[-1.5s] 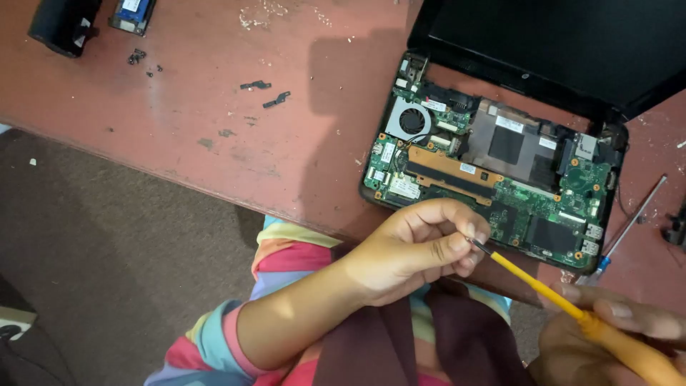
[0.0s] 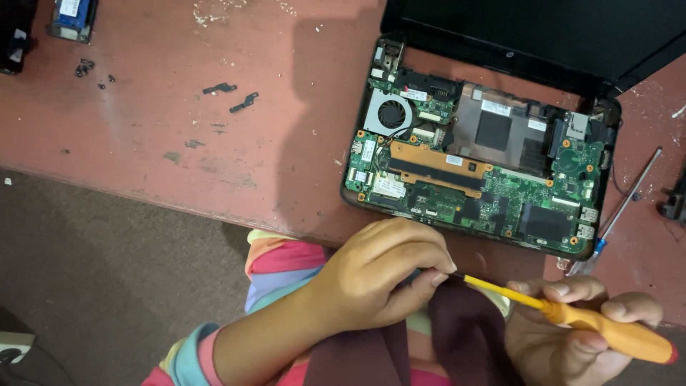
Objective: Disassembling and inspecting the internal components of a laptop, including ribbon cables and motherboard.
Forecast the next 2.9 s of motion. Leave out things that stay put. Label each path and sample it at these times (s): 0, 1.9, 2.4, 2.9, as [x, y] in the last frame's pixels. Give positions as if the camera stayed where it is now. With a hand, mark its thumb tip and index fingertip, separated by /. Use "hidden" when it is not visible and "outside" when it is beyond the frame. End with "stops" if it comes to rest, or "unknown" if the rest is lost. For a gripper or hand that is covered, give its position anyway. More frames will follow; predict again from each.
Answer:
yellow screwdriver with red cap: [568, 315] hidden hidden [597, 152]
left hand: [443, 274]/[444, 262] [403, 210]/[396, 168] [295, 133]/[297, 98] [97, 60]/[100, 50]

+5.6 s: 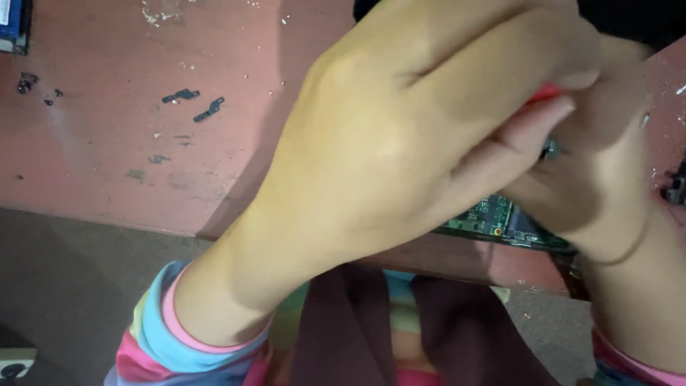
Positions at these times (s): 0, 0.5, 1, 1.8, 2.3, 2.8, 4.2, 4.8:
yellow screwdriver with red cap: [542, 96] [536, 111] [528, 131] [544, 125] [555, 120] [526, 92] [530, 77] [495, 104]
left hand: [503, 159]/[514, 68] [494, 157]/[539, 92] [542, 148]/[607, 98] [600, 166]/[595, 121] [567, 117]/[591, 81] [545, 77]/[592, 26] [493, 84]/[563, 38] [526, 109]/[585, 65]
right hand: [469, 137]/[509, 74] [668, 196]/[662, 157] outside/[682, 142] outside outside/[673, 147] outside/[683, 143] [683, 184]/[652, 163] [683, 187]/[674, 157]

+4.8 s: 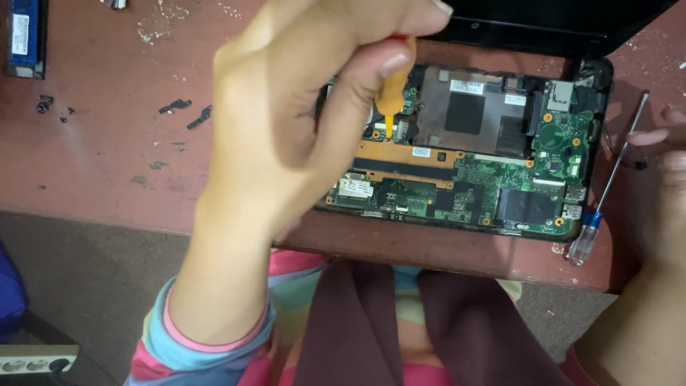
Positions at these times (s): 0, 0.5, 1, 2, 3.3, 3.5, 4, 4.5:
yellow screwdriver with red cap: [392, 91] [377, 73] [458, 145] [553, 229] [545, 286] [544, 284] [562, 280] [549, 264]
left hand: [425, 92]/[451, 48] [430, 86]/[438, 44] [462, 168]/[494, 119] [211, 78]/[214, 79] [402, 200]/[400, 192] [403, 204]/[398, 196] [411, 213]/[405, 206] [406, 201]/[401, 190]
right hand: [674, 157]/[663, 127] [670, 149]/[641, 135] [636, 164]/[665, 124] [543, 260]/[586, 241] [605, 370]/[652, 345] [607, 365]/[652, 336] [638, 348]/[657, 307] [599, 322]/[642, 278]

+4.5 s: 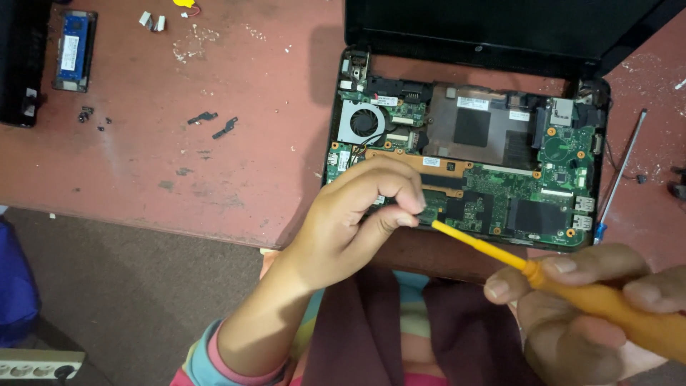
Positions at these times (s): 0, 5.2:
left hand: [417, 219]/[412, 209] [454, 184]/[483, 160]

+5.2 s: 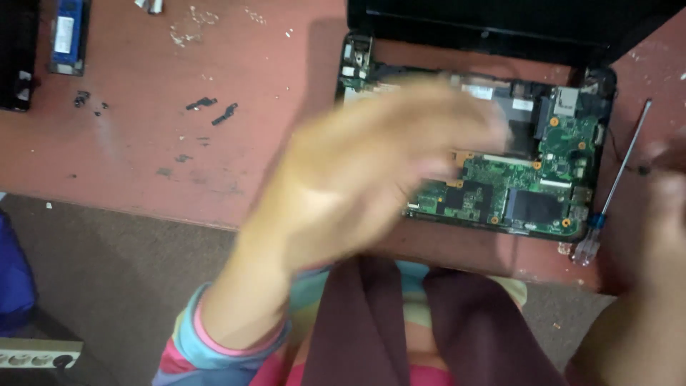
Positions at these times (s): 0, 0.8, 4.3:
yellow screwdriver with red cap: hidden [528, 217] [609, 208]
left hand: [459, 173]/[493, 147] [251, 96]/[257, 81] [395, 192]/[397, 165]

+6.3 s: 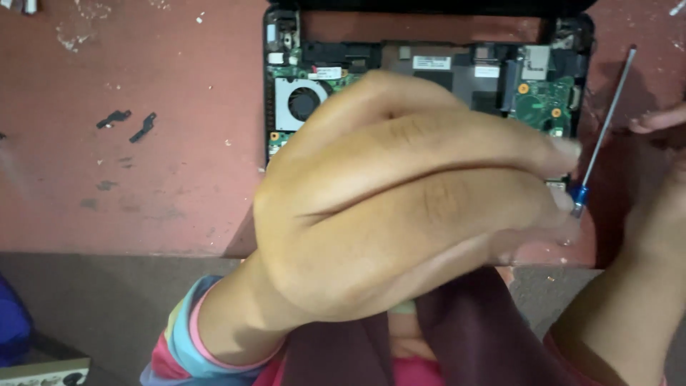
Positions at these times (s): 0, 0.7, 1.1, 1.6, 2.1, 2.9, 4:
left hand: [505, 252]/[495, 178] [536, 245]/[526, 185] [566, 227]/[553, 172] [494, 198]/[538, 185] [541, 247]/[525, 219] [541, 266]/[558, 251] [563, 350]/[624, 360]
right hand: outside/[646, 129] [655, 149]/[647, 119] [653, 154]/[647, 127] [658, 155]/[647, 132] [656, 153]/[644, 135] [655, 152]/[640, 138] [527, 252]/[523, 219]

